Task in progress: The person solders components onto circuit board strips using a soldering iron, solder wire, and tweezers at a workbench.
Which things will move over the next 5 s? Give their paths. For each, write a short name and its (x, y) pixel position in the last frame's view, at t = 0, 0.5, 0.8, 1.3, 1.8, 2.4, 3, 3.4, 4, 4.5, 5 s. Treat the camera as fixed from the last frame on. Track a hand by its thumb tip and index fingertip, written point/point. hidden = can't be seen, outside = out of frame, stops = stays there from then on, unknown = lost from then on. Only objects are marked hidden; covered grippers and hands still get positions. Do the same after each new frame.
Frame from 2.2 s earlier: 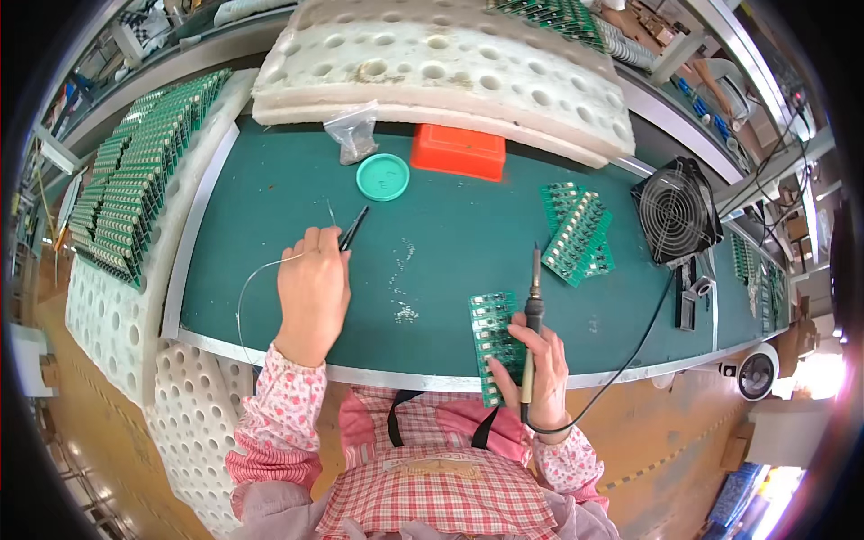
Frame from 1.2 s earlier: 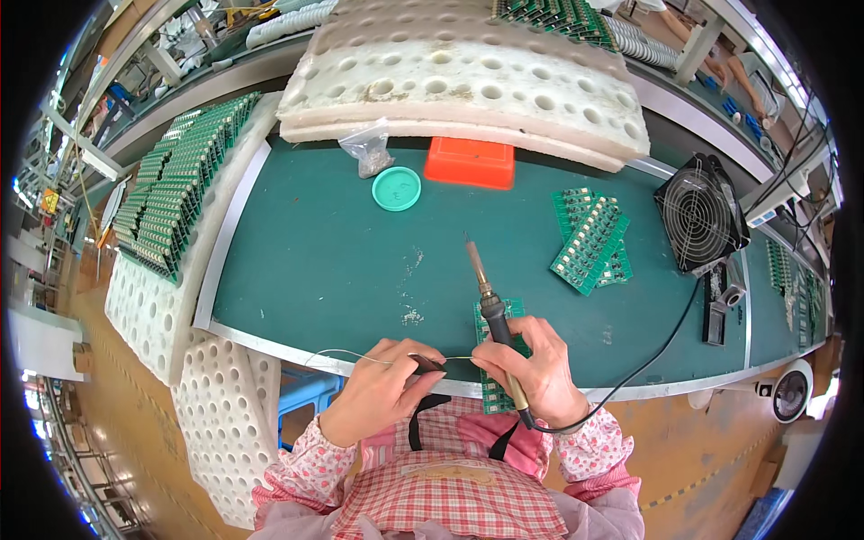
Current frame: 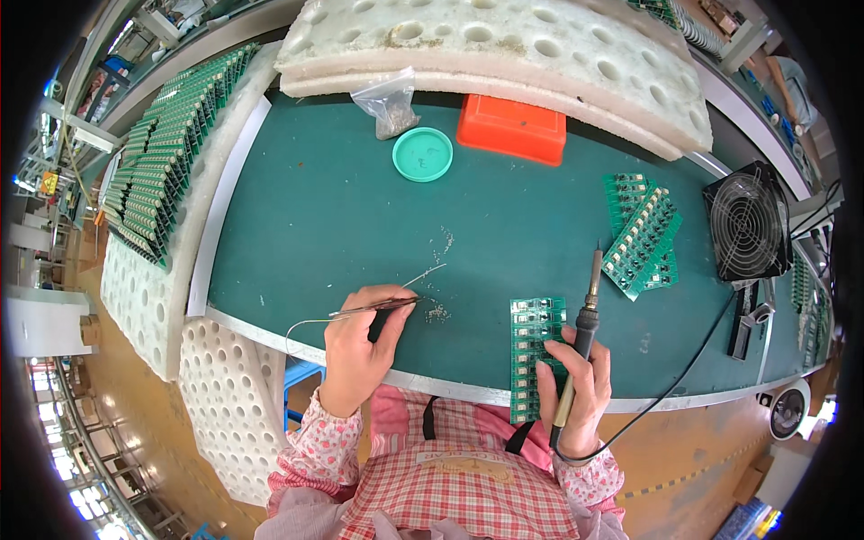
soldering iron: (585, 332) (584, 335) (579, 332) (600, 337) (601, 354) (599, 359) (611, 375) (606, 370) (576, 366) (565, 372) (552, 380)
black tweezers: (378, 306) (379, 308) (379, 308) (480, 307) (476, 314) (475, 317) (479, 318) stops
solder wire: (354, 315) (354, 316) (356, 315) (443, 313) (440, 320) stops
left hand: (401, 305)/(403, 295) (400, 306)/(401, 296) (404, 306)/(407, 297) (495, 310)/(501, 301) (495, 316)/(500, 305) stops
right hand: (539, 366)/(552, 344) (538, 369)/(552, 345) (536, 368)/(547, 345) (560, 373)/(586, 338) (573, 369)/(595, 351) (574, 371)/(592, 360) (609, 401)/(616, 376) (602, 394)/(612, 371) (569, 372)/(574, 364) (554, 376)/(564, 366) (542, 385)/(547, 373)

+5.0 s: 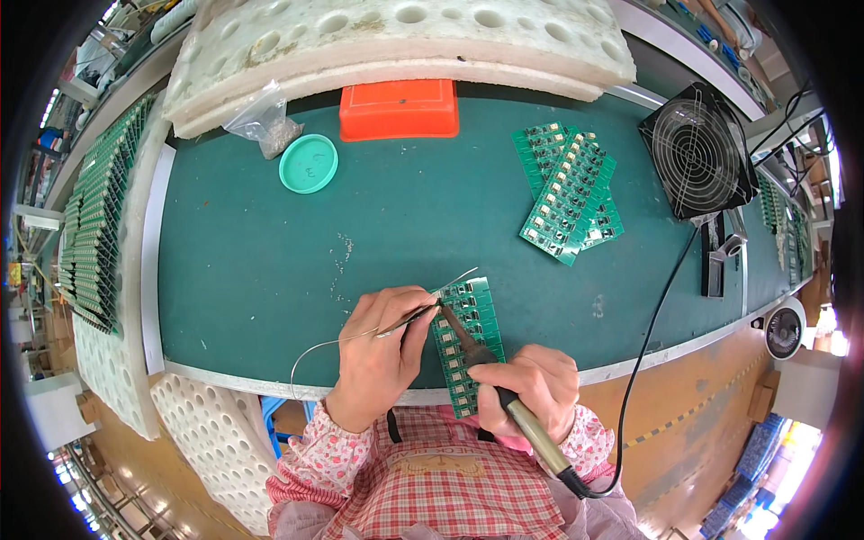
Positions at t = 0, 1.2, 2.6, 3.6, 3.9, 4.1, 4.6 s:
soldering iron: (490, 371) (528, 312) (539, 332) (550, 348) (551, 357) (548, 355) (522, 354)
black tweezers: (408, 319) (322, 333) (400, 313) (394, 320) stops
solder wire: (365, 333) (296, 346) (358, 327) (360, 334) stops
left hand: (424, 312)/(423, 301) (345, 325)/(344, 317) (418, 311)/(419, 307) (413, 311)/(413, 304) (415, 311)/(416, 302) stops
right hand: (484, 376)/(480, 367) (499, 342)/(514, 309) (527, 347)/(532, 336) (554, 370)/(548, 351) (557, 379)/(552, 357) (551, 375)/(549, 354) (528, 358)/(525, 354)

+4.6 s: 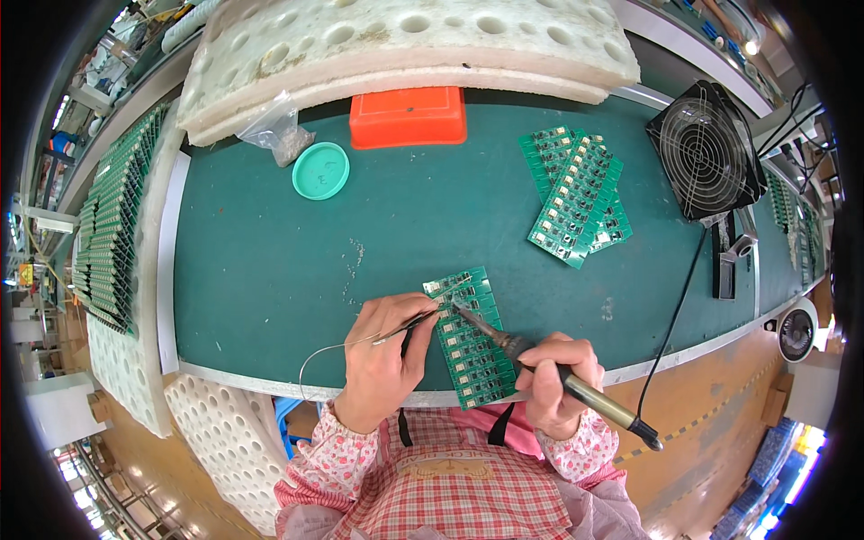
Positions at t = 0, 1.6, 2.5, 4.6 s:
soldering iron: (529, 356) (550, 364) (553, 362) (560, 370)
black tweezers: (408, 325) (320, 306) (311, 300) (409, 341)
solder wire: (370, 337) (295, 327) (288, 323) (372, 352)
left hand: (426, 315)/(429, 304) (359, 303)/(353, 293) (337, 293)/(333, 286) (428, 329)/(432, 320)
right hand: (534, 361)/(533, 357) (541, 368)/(544, 362) (551, 372)/(553, 359) (565, 384)/(562, 369)

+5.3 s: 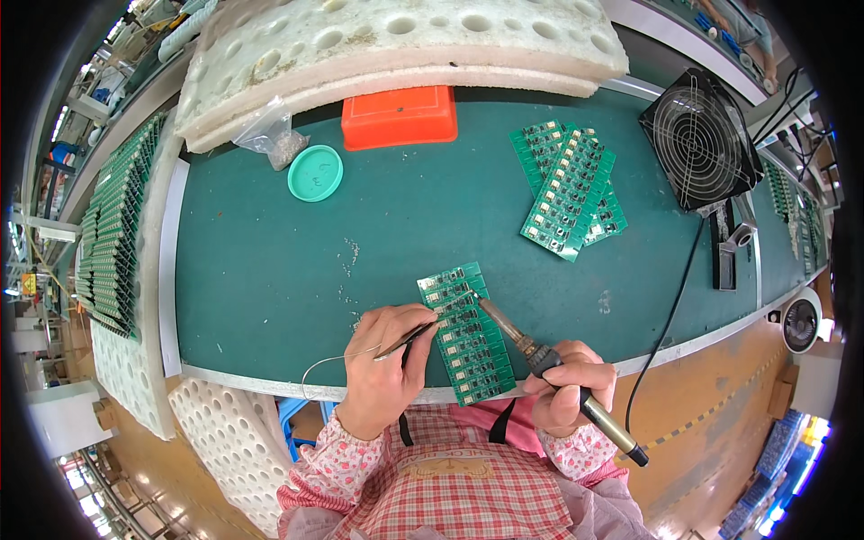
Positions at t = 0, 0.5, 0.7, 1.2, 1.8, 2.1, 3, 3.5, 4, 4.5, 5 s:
soldering iron: (553, 369) (520, 363) (518, 365) (507, 371) (540, 371) (546, 344) (556, 350) stops
black tweezers: (408, 337) (408, 338) (409, 338) (409, 338) (410, 336) (410, 326) (321, 334) (326, 335) stops
solder wire: (371, 350) (371, 349) (370, 349) (371, 350) (372, 348) (372, 338) (296, 352) stops
left hand: (427, 327)/(429, 317) (428, 326)/(428, 315) (426, 327)/(430, 315) (428, 327)/(431, 315) (429, 325)/(429, 313) (425, 324)/(425, 315) (344, 327)/(339, 317) (346, 327)/(342, 320) (347, 325)/(346, 316) (347, 325)/(343, 324) (345, 327)/(341, 323)
right hand: (555, 387)/(555, 368) (511, 364)/(516, 361) (504, 363)/(510, 359) (495, 372)/(500, 366) (525, 371)/(530, 364) (542, 344)/(542, 342) (568, 351)/(556, 341) stops

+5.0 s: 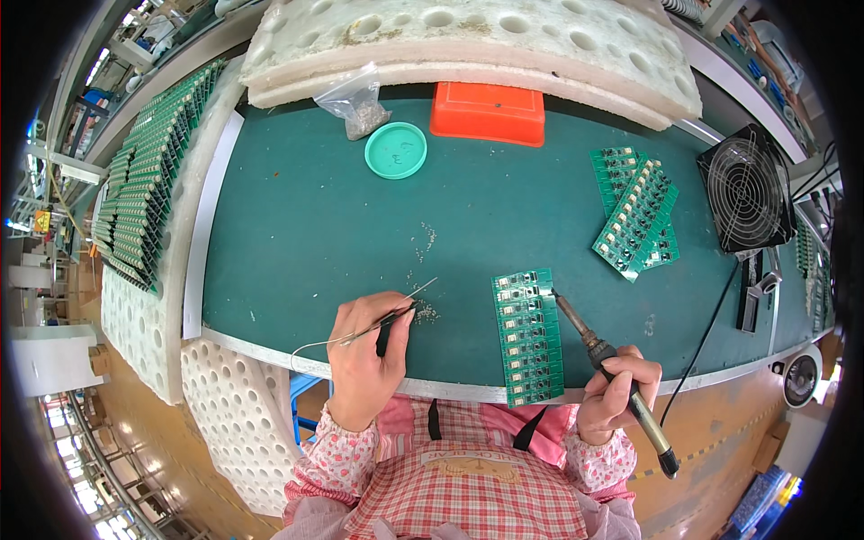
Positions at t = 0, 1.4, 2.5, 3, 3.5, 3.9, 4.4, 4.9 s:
soldering iron: (610, 363) (597, 381) (604, 382) (606, 392) (606, 393) (583, 383) (576, 380) (566, 388)
black tweezers: (382, 321) (462, 344) (464, 347) stops
solder wire: (351, 335) (429, 353) stops
left hand: (401, 313)/(399, 309) (480, 335)/(486, 328) (483, 337)/(491, 328) stops
right hand: (622, 369)/(610, 359) (599, 383)/(594, 376) (610, 393)/(604, 381) (613, 407)/(607, 389) (619, 411)/(607, 392) (582, 380)/(581, 379) (566, 375)/(568, 373) (552, 384)/(558, 382)

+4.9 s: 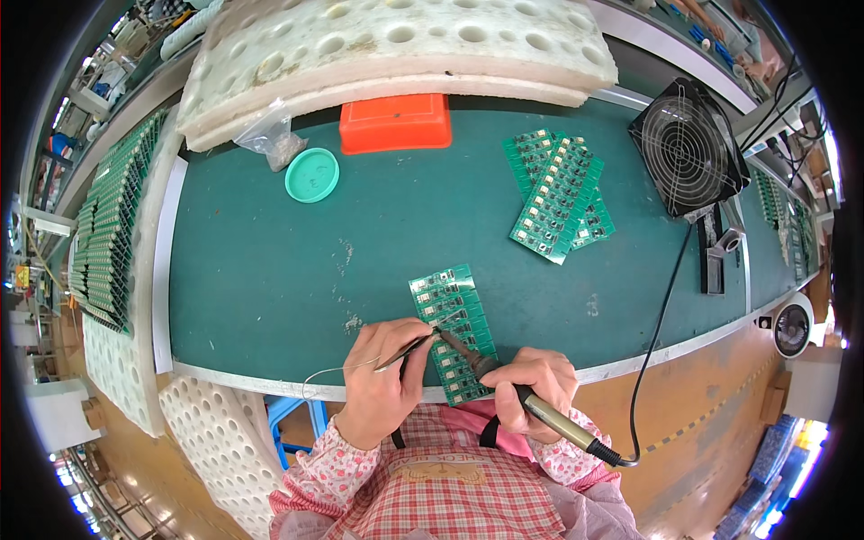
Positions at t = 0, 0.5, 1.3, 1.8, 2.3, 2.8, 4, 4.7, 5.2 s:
soldering iron: (502, 381) (501, 346) (509, 316) (510, 320) (510, 323) (523, 344) (526, 364) stops
black tweezers: (404, 351) (402, 350) (312, 329) (315, 331) (315, 330) (336, 338) (393, 328) stops
solder wire: (370, 360) (368, 360) (293, 347) (293, 348) (293, 348) (312, 350) (359, 341) stops
green circuit board strip: (456, 335) (456, 334) (445, 306) stops
left hand: (421, 340)/(425, 329) (419, 342)/(420, 331) (336, 323)/(332, 313) (339, 323)/(335, 315) (335, 323)/(334, 315) (360, 326)/(359, 318) (409, 321)/(411, 312) stops
right hand: (488, 378)/(492, 376) (478, 379)/(489, 349) (477, 352)/(497, 313) (481, 357)/(500, 320) (484, 360)/(501, 321) (502, 361)/(517, 340) (514, 373)/(523, 360) (528, 379)/(529, 358) (527, 369)/(528, 357)

